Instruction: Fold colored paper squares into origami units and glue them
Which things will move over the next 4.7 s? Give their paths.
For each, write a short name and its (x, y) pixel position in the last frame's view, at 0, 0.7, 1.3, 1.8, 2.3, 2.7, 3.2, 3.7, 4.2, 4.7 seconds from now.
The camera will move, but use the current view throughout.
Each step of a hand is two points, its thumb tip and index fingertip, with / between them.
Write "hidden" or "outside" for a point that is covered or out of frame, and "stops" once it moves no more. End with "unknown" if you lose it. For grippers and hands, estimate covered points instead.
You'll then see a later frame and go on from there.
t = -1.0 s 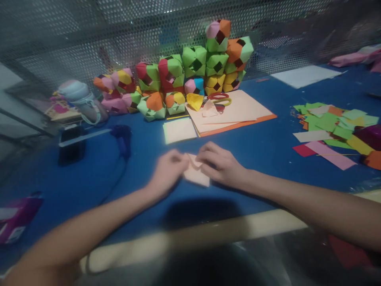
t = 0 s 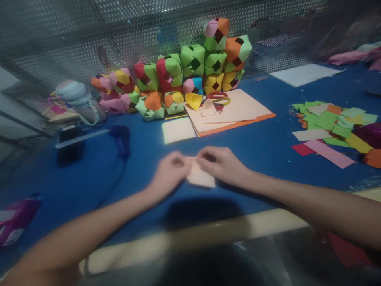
peach origami paper: (200, 173) (199, 181) (200, 186) (199, 170) (200, 174) (199, 171) (191, 162) (193, 169) stops
left hand: (190, 167)/(185, 168) (194, 165)/(195, 167) (196, 169)/(195, 174) (188, 163)/(187, 163) (193, 165)/(188, 169) (189, 166)/(185, 169) (186, 161)/(184, 159) (192, 162)/(187, 164) (190, 164)/(190, 164) (190, 165)/(192, 166)
right hand: (200, 160)/(198, 164) (194, 164)/(195, 165) (194, 165)/(194, 169) (199, 159)/(200, 164) (195, 162)/(193, 164) (196, 163)/(194, 162) (199, 157)/(196, 152) (201, 157)/(203, 164) (199, 159)/(199, 166) (198, 160)/(196, 163)

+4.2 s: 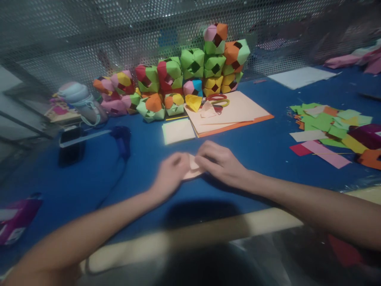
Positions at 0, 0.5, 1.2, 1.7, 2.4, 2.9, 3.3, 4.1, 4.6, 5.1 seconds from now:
peach origami paper: (193, 168) (194, 168) (194, 172) (198, 177) (193, 173) (194, 169) (196, 165) (193, 169) stops
left hand: (190, 164)/(189, 164) (190, 165)/(191, 166) (193, 164)/(192, 167) (193, 168)/(191, 173) (192, 159)/(194, 163) (190, 159)/(191, 156) (191, 160)/(190, 161) (192, 164)/(188, 165) stops
right hand: (199, 159)/(199, 166) (198, 160)/(196, 163) (197, 161)/(196, 165) (194, 162)/(194, 166) (195, 161)/(196, 165) (198, 159)/(198, 164) (200, 153)/(198, 161) (197, 163)/(204, 170) (195, 165)/(204, 170) (198, 167)/(206, 170)

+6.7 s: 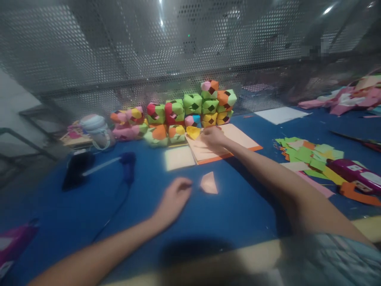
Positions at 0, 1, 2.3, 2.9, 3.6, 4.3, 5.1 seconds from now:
peach origami paper: (209, 184) (209, 184) (209, 184) (209, 184) (212, 188) (210, 171) (220, 161)
peach origami paper: (180, 157) (180, 157) hidden (174, 169) (178, 168) (188, 177) (201, 188)
folded peach origami unit: (204, 138) (196, 154) (202, 139) stops
left hand: (190, 189)/(192, 185) (186, 176)/(182, 169) (183, 178)/(187, 176) (172, 159)/(178, 156) (177, 172)/(177, 165) (186, 179)/(186, 168) (186, 186)/(193, 175)
right hand: (203, 137)/(204, 140) (195, 150)/(194, 149) unknown

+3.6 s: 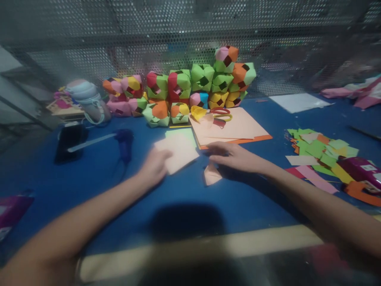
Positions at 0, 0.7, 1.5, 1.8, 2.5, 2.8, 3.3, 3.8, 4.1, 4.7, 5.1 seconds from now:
peach origami paper: (212, 174) (214, 157) (227, 147) stops
peach origami paper: (177, 151) (188, 161) (200, 173) (201, 179) (203, 181) (204, 180) (204, 180) (196, 160) (194, 159) (202, 175) (201, 178)
left hand: (177, 155)/(177, 148) (186, 163)/(186, 151) (185, 170)/(193, 159) (186, 171)/(197, 164) (187, 177)/(193, 178) (185, 178)/(192, 179) (187, 179)/(189, 178) (181, 164)/(181, 166) (187, 171)/(189, 166) (187, 172)/(190, 167) (186, 172)/(193, 161)
right hand: (209, 158)/(204, 150) (213, 153)/(210, 147) (212, 171)/(207, 166) (213, 172)/(200, 168) (213, 173)/(215, 177) (221, 171)/(221, 177) (224, 171)/(226, 176) (211, 156)/(216, 160) (210, 155)/(211, 151) (212, 173)/(211, 169) (210, 175)/(209, 175)

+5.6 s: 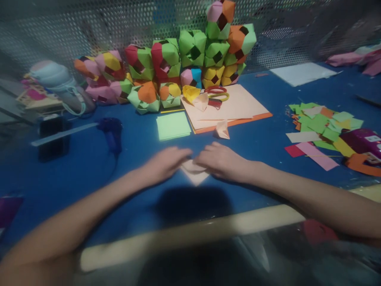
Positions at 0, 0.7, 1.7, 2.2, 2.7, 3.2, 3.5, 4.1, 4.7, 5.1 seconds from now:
peach origami paper: (195, 171) (197, 171) (198, 161) (196, 166) (195, 172) (195, 175) (195, 175) (198, 163) (197, 164) (192, 158)
left hand: (181, 161)/(192, 156) (183, 166)/(190, 162) (183, 157)/(184, 146) (181, 162)/(190, 155) (183, 164)/(194, 159) (186, 167)/(191, 165) (186, 168)/(189, 167) (187, 160)/(187, 160) (190, 165)/(192, 152) (187, 160)/(187, 146)
right hand: (204, 163)/(197, 165) (211, 165)/(211, 168) (211, 158)/(203, 144) (208, 164)/(197, 154) (208, 166)/(195, 161) (206, 168)/(200, 168) (206, 169)/(202, 169) (211, 153)/(206, 148) (212, 159)/(204, 148) (207, 151)/(209, 144)

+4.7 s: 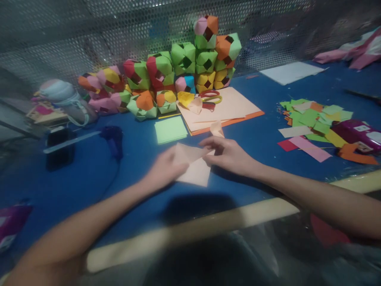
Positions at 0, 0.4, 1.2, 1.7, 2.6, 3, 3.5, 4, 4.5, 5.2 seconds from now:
peach origami paper: (194, 164) (190, 159) (197, 169) (198, 172) (193, 176) (195, 176) (195, 175) (197, 175) stops
left hand: (188, 166)/(189, 153) (185, 161)/(184, 148) (188, 158)/(192, 154) (194, 163)/(194, 165) (195, 162)/(194, 167) (194, 160)/(193, 161) (191, 162)/(190, 164) (193, 165)/(193, 168) (195, 166)/(196, 170) (195, 169)/(197, 169)
right hand: (208, 158)/(199, 149) (202, 151)/(204, 144) (201, 150)/(204, 152) (200, 154)/(201, 157) (196, 167)/(195, 162) (200, 162)/(197, 163) (201, 162)/(197, 163) (199, 162)/(199, 164) (202, 165)/(195, 168) (201, 169)/(197, 172)

